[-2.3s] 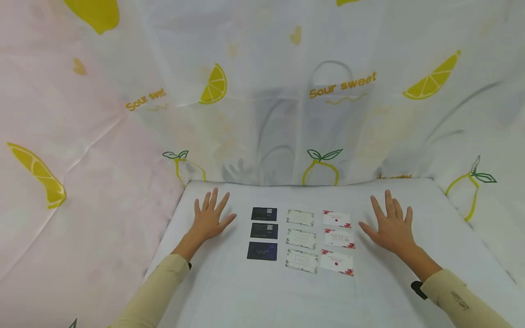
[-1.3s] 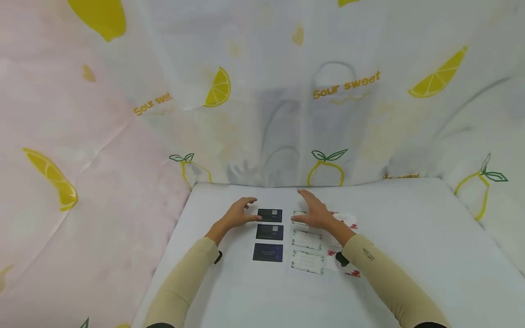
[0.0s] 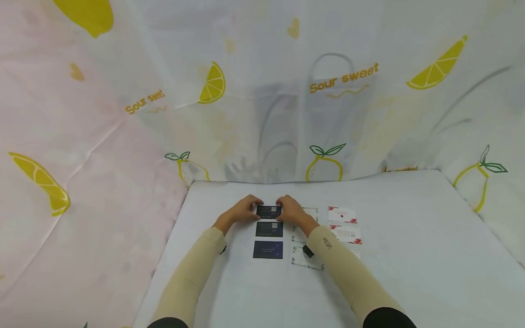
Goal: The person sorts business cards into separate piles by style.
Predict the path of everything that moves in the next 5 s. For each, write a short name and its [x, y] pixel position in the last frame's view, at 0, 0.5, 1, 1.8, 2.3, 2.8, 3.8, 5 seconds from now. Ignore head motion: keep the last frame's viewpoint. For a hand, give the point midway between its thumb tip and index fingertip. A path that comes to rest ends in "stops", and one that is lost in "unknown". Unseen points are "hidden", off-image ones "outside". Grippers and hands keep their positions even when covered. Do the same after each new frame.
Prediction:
left hand: [257, 211] [257, 210] [255, 209] [255, 210] [254, 207] [258, 213] [262, 223] [261, 220]
right hand: [272, 212] [271, 211] [271, 210] [269, 211] [269, 203] [273, 206] [270, 224] [269, 222]

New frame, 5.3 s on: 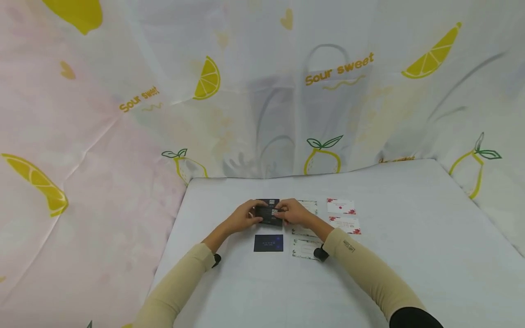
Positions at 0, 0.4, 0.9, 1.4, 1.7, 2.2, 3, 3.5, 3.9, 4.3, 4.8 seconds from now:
black business card with QR code: [269, 216] [269, 211] [268, 206] [267, 204] [266, 199] [267, 199] [268, 201] stops
left hand: [260, 213] [259, 209] [259, 207] [257, 205] [255, 200] [257, 201] [258, 202] stops
right hand: [270, 214] [270, 205] [269, 203] [269, 205] [268, 201] [269, 200] [270, 203] stops

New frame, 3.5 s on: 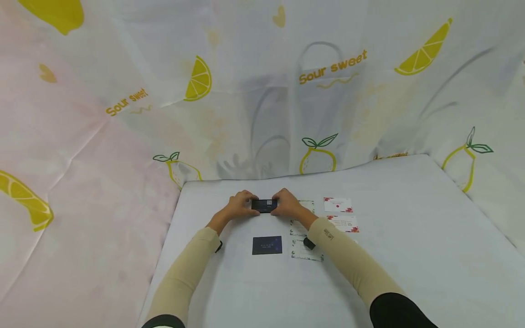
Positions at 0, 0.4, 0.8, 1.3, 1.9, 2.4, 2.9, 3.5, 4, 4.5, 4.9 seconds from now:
left hand: [255, 207] [255, 208] [254, 207] [253, 207] [252, 202] [253, 210] [254, 226] [257, 237] [258, 243] stops
right hand: [267, 207] [267, 205] [266, 202] [267, 205] [263, 203] [270, 207] [270, 216] [268, 231] [267, 242] [268, 248] [269, 248]

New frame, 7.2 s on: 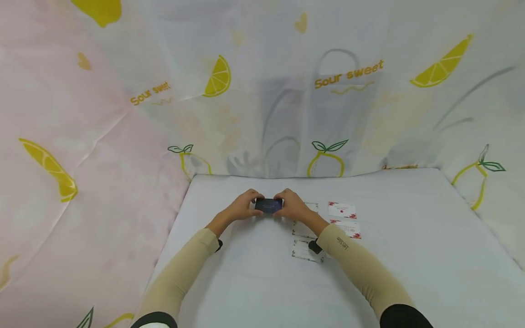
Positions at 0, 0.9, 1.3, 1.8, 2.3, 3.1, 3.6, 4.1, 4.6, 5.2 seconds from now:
left hand: [260, 206] [261, 205] [261, 206] [260, 205] [260, 206] [258, 205] [259, 204] [269, 203] [289, 201] [294, 207]
right hand: [270, 207] [270, 206] [271, 207] [272, 206] [273, 204] [275, 203] [281, 202] [304, 206] [313, 204] [310, 206]

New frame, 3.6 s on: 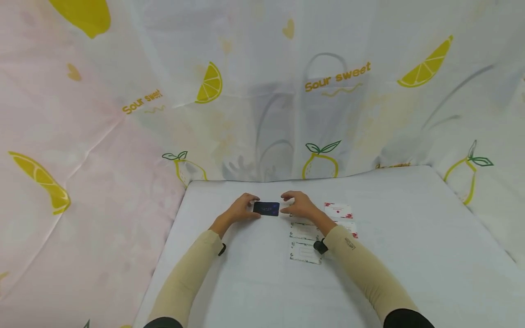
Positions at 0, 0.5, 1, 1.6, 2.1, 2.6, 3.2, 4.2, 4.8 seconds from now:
left hand: [255, 208] [265, 206] [285, 203] [290, 209] stops
right hand: [277, 204] [300, 207] [308, 205] [306, 208] stops

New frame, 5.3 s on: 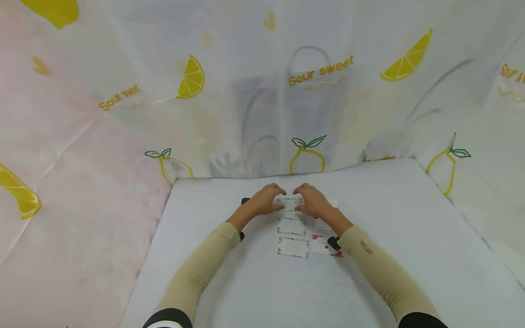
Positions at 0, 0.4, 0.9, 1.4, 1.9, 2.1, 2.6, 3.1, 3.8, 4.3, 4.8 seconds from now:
white card with green floral border: [291, 226] [291, 226] [291, 227] [290, 227] [290, 227] [290, 228] [292, 226] [290, 225] [291, 225] [290, 212] [290, 201]
left hand: [281, 202] [280, 214] [280, 225] [280, 227] [279, 226] [279, 226] [280, 227] [278, 226] [279, 226] [278, 212] [279, 203]
right hand: [291, 202] [293, 214] [293, 226] [291, 228] [292, 228] [293, 225] [295, 219] [295, 221] [292, 228] [292, 213] [292, 203]

